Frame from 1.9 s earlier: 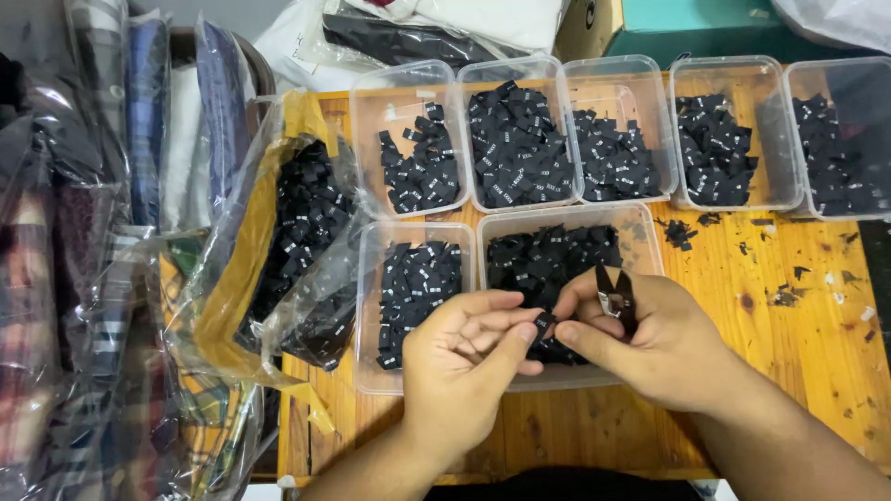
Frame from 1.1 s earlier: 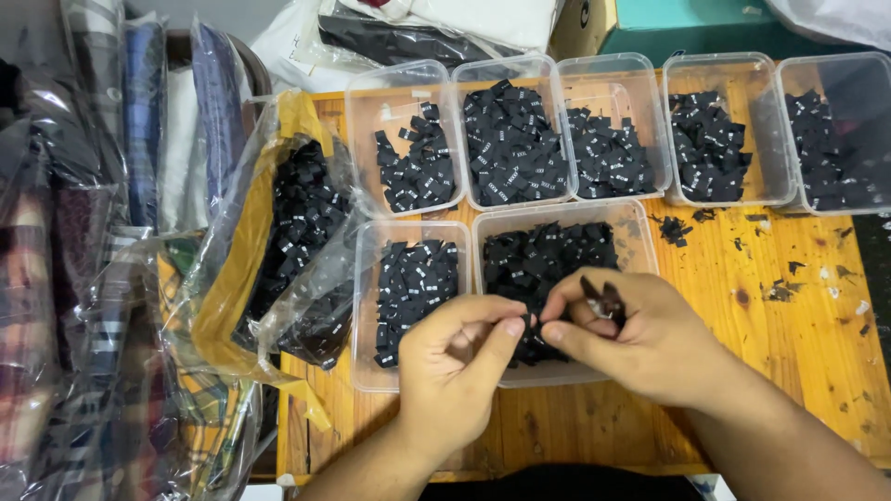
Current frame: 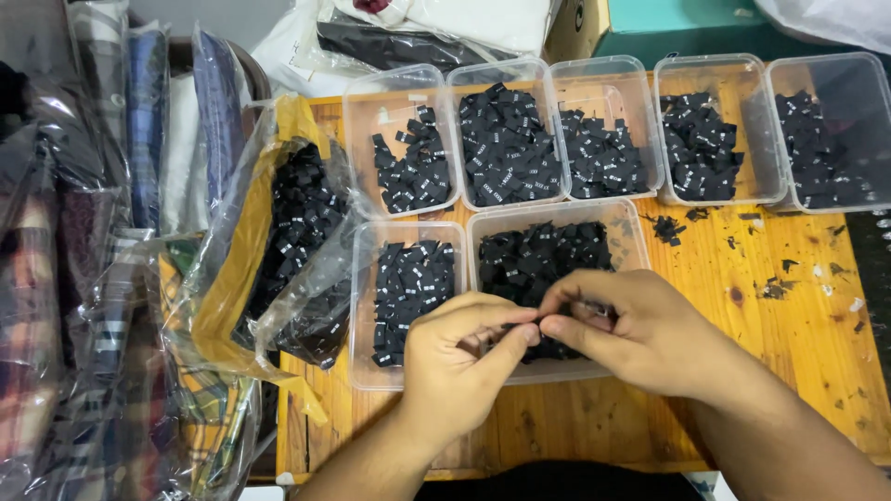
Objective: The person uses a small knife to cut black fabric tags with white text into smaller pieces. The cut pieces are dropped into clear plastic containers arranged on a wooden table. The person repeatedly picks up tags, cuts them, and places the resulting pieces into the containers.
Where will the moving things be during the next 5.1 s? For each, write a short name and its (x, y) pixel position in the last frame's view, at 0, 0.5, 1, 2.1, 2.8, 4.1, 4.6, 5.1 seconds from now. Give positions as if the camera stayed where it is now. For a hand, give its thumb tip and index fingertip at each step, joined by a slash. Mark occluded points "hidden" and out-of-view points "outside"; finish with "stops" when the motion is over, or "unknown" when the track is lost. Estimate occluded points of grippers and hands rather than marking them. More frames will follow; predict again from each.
black thread snips: (593, 312) (547, 313) (543, 324) (545, 326) (548, 325) (550, 321) (544, 326) (552, 322)
black fabric tag with white text: (536, 321) (501, 302) (493, 308) stops
left hand: (533, 327)/(537, 312) (496, 312)/(475, 309) (491, 317)/(467, 317) (489, 319)/(457, 296) stops
right hand: (547, 325)/(549, 325) (545, 322)/(530, 299) (526, 340)/(520, 306) (533, 339)/(534, 315) (535, 340)/(536, 313) (541, 335)/(539, 311) (532, 339)/(530, 315) (543, 334)/(540, 312)

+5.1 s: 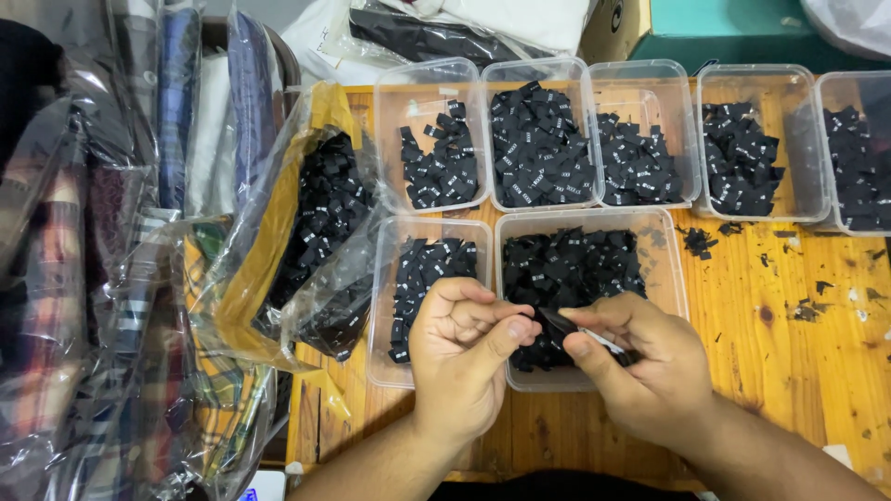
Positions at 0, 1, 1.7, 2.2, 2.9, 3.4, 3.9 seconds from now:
black thread snips: (583, 333) (578, 338) (581, 338) (583, 337) (582, 338) (585, 337) (603, 327)
left hand: (520, 322)/(487, 300) (522, 324)/(489, 301) (527, 326)/(493, 304) (524, 324)/(493, 302) (529, 327)/(494, 304) (527, 326)/(496, 304) (536, 327)/(514, 307)
right hand: (574, 344)/(571, 321) (563, 346)/(563, 324) (565, 352)/(568, 322) (567, 350)/(571, 320) (566, 349)/(568, 322) (566, 347)/(568, 325) (588, 340)/(588, 307)

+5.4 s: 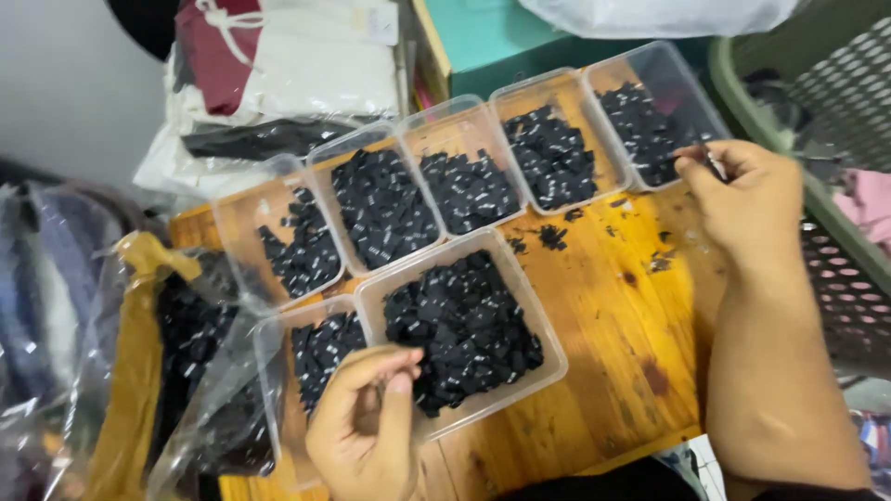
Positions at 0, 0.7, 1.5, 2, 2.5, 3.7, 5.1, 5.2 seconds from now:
black thread snips: (714, 164) (526, 285) (423, 308) (441, 284) (496, 300) (496, 313) stops
black fabric tag with white text: hidden hidden hidden (308, 326) (413, 337) (434, 330) stops
left hand: (401, 369)/(410, 357) (349, 334)/(361, 316) (314, 339)/(319, 327) (303, 343)/(305, 320) (416, 350)/(412, 338) (427, 347)/(416, 327) (414, 341)/(409, 328) (417, 341)/(411, 325)
right hand: (684, 159)/(682, 159) (519, 291)/(484, 266) (437, 304)/(379, 284) (413, 300)/(405, 294) (457, 312)/(444, 292) (458, 329)/(455, 327) (453, 336)/(453, 331) (452, 338)/(454, 332)

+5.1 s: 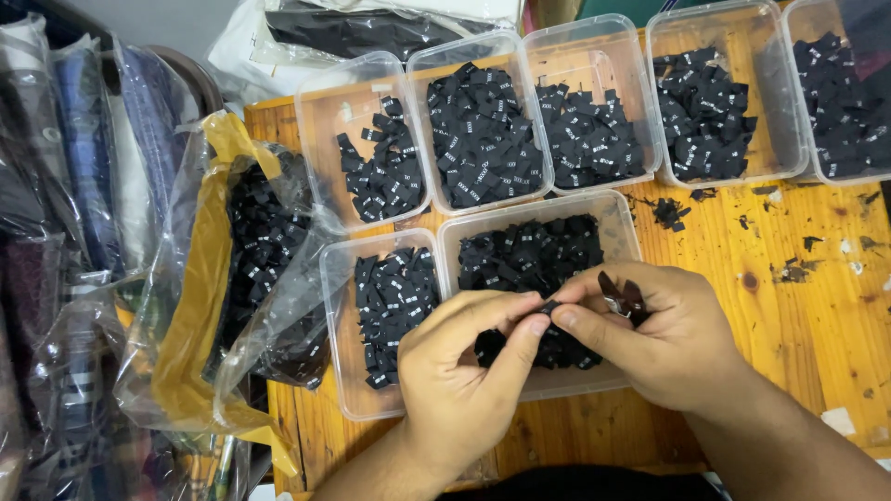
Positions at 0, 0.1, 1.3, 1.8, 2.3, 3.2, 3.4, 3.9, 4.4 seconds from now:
black thread snips: (624, 301) (624, 302) (569, 327) (563, 331) (563, 330) (569, 325) (567, 327) (567, 327) (571, 321)
black fabric tag with white text: (548, 308) (547, 308) (496, 311) (499, 316) (502, 313) stops
left hand: (538, 317)/(536, 300) (541, 317)/(538, 298) (494, 314)/(490, 316) (495, 321)/(495, 321) (505, 324)/(499, 309) (498, 319)/(502, 309) stops
right hand: (561, 314)/(562, 307) (560, 315)/(562, 309) (555, 344)/(550, 318) (547, 348)/(544, 321) (548, 346)/(548, 317) (556, 342)/(557, 311) (554, 346)/(554, 311) (554, 344)/(553, 314) (562, 338)/(561, 310)

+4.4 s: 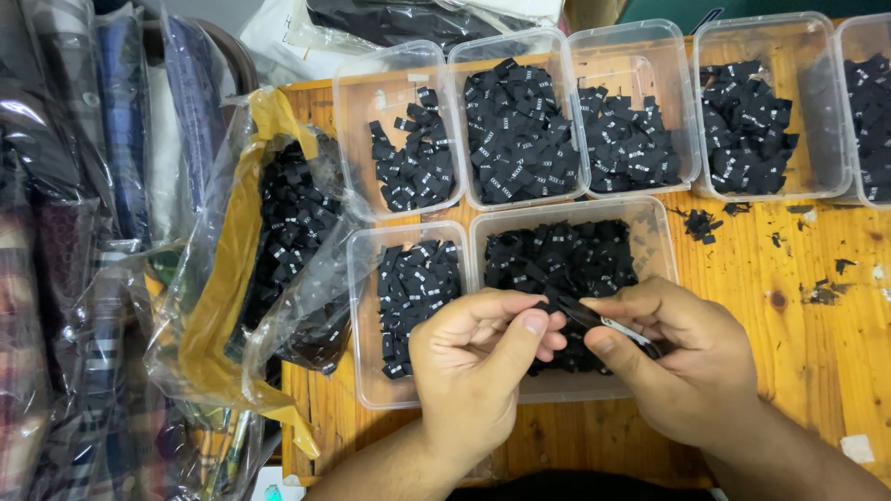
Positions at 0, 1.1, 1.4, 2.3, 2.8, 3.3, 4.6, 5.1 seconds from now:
black thread snips: (607, 324) (598, 332) (596, 333) (597, 338) (600, 339) (606, 338) (605, 340) (644, 329)
black fabric tag with white text: (543, 306) (544, 311) (544, 312) (543, 316) (547, 319) (553, 323) (557, 325) (547, 307)
left hand: (537, 316)/(541, 305) (539, 318)/(540, 313) (541, 318)/(540, 314) (538, 320)/(537, 316) (542, 325)/(538, 321) (548, 328)/(551, 328) (556, 331)/(551, 333) (546, 317)/(541, 305)
right hand: (597, 340)/(597, 312) (582, 348)/(585, 317) (583, 350)/(585, 320) (577, 353)/(584, 323) (579, 352)/(585, 326) (588, 355)/(591, 318) (584, 353)/(587, 326) (585, 339)/(598, 299)

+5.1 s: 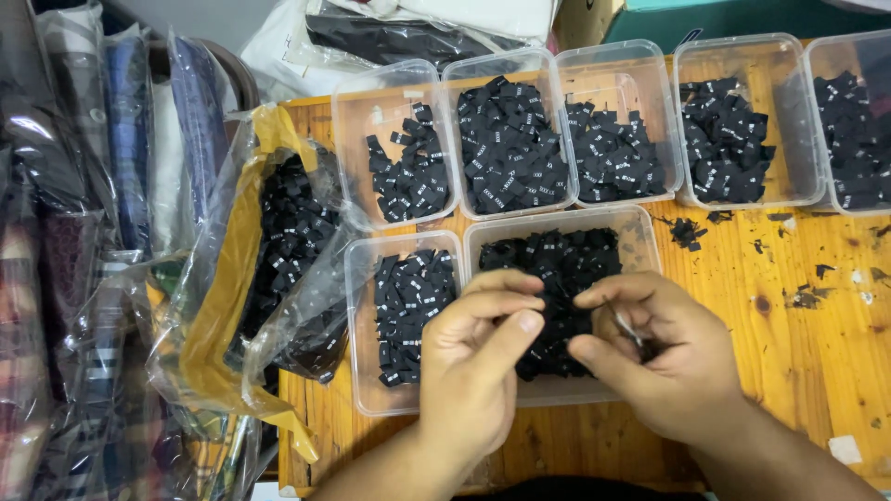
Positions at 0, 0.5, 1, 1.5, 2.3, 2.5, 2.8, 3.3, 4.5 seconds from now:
black thread snips: (629, 330) (595, 347) (604, 351) (616, 335) (628, 331) (626, 331) (626, 329) (638, 341) (577, 344)
black fabric tag with white text: (536, 309) (546, 322) (553, 336) (542, 314) (572, 337) (573, 337) (564, 332) (566, 338) (539, 332)
left hand: (535, 319)/(530, 307) (539, 331)/(535, 324) (563, 348)/(564, 312) (543, 330)/(521, 299) (562, 342)/(573, 333) (558, 341)/(570, 337) (548, 335)/(551, 329) (577, 351)/(570, 311) (522, 335)/(528, 330)
right hand: (574, 341)/(586, 302) (548, 351)/(549, 335) (557, 363)/(572, 369) (561, 355)/(564, 321) (575, 345)/(583, 345) (572, 346)/(581, 344) (571, 350)/(578, 332) (582, 347)/(582, 343) (577, 371)/(563, 336)

